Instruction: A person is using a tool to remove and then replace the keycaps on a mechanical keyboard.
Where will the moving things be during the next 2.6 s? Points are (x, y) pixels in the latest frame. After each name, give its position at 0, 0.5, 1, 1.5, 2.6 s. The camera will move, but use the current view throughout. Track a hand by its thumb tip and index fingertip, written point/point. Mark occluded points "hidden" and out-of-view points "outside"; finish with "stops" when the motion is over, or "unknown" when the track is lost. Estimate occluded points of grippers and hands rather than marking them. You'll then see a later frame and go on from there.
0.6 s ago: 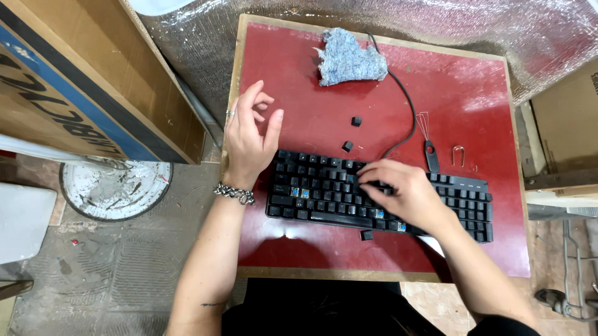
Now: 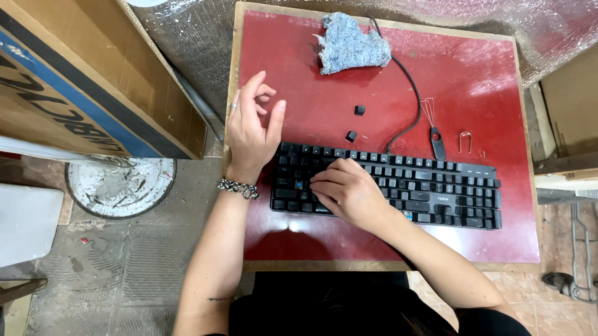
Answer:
left hand: (282, 99)/(265, 74) (281, 98)/(266, 73) (282, 104)/(278, 87) (309, 128)/(304, 131) (220, 85)/(221, 64)
right hand: (312, 187)/(313, 188) (315, 192)/(315, 192) (395, 214)/(388, 208) (407, 219)/(406, 213) (419, 212)/(415, 214)

